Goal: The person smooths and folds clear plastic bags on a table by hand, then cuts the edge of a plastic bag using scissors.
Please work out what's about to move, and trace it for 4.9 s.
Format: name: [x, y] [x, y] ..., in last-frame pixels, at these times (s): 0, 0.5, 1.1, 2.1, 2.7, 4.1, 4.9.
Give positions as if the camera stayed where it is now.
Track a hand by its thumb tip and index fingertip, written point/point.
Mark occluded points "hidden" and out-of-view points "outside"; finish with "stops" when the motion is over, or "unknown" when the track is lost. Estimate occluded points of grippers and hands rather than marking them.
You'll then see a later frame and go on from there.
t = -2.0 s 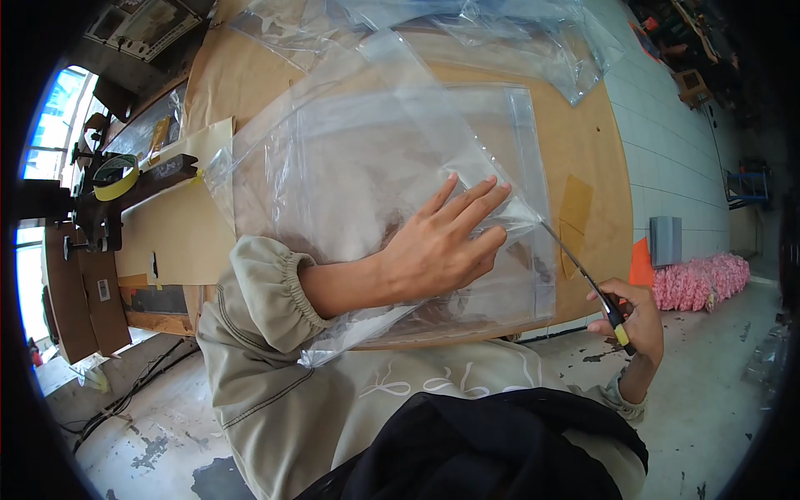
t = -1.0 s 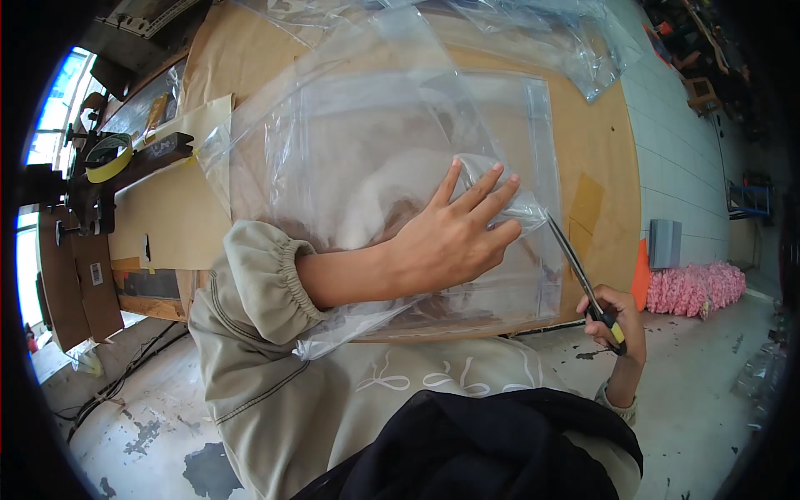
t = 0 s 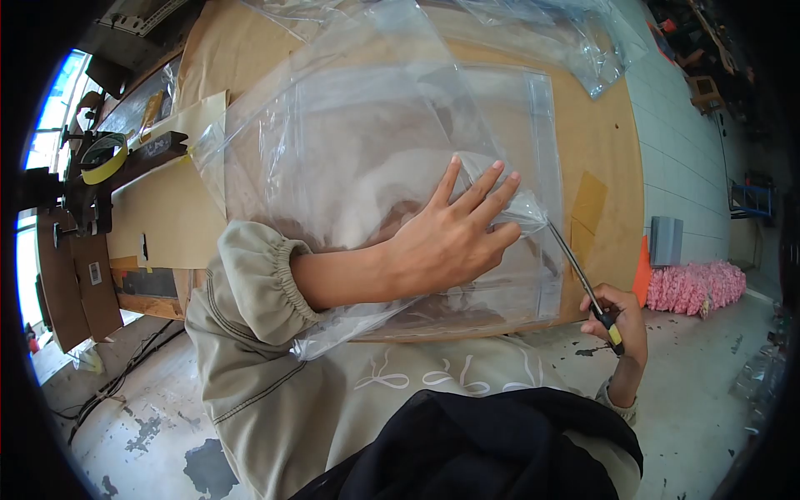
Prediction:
scissors with black and yellow handles: [590, 292] [604, 288] [595, 295] [589, 267] [585, 265] [587, 261] [581, 255]
left hand: [487, 246]/[492, 232] [487, 246]/[493, 230] [532, 212]/[542, 205] [522, 189]/[527, 178] [526, 202]/[528, 180] [528, 207]/[527, 180] [527, 207]/[539, 173]
right hand: [573, 334]/[586, 309] [585, 333]/[596, 306] [579, 338]/[589, 309] [572, 303]/[598, 274] [567, 303]/[593, 275] [567, 297]/[594, 267] [561, 287]/[587, 261]

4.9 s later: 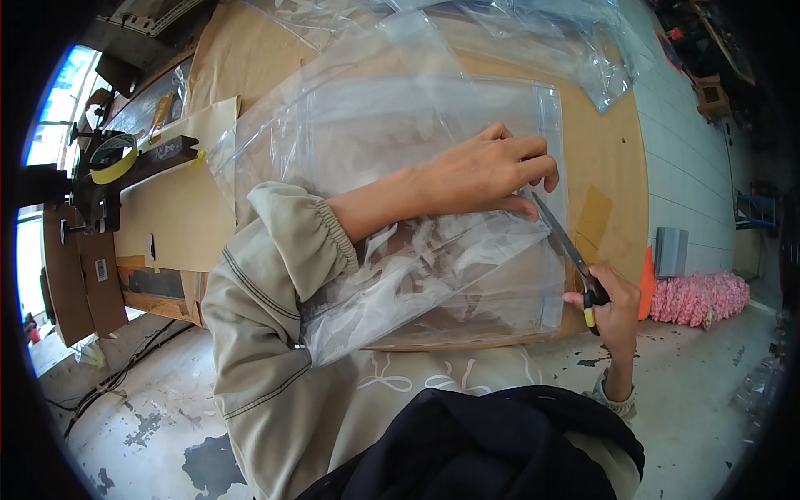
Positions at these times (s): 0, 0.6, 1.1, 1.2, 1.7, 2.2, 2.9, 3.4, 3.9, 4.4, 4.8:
scissors with black and yellow handles: [584, 269] [586, 268] [584, 265] [581, 260] [574, 257] [575, 252] [576, 248] [574, 241] [572, 240] [580, 246] [567, 218]
left hand: [532, 222]/[544, 188] [534, 224]/[555, 170] [537, 224]/[555, 155] [539, 227]/[559, 157] [496, 136]/[495, 120] [501, 149]/[504, 136] [507, 151]/[498, 141] [506, 159]/[497, 146] [508, 160]/[498, 148] [493, 138]/[483, 123] [494, 142]/[486, 123]
right hand: [563, 300]/[590, 274] [584, 298]/[591, 271] [584, 294]/[590, 269] [579, 291]/[586, 266] [571, 285]/[580, 263] [570, 282]/[579, 261] [570, 271]/[582, 256] [566, 264]/[577, 248] [564, 264]/[576, 245] [573, 273]/[583, 254] [561, 242]/[572, 223]

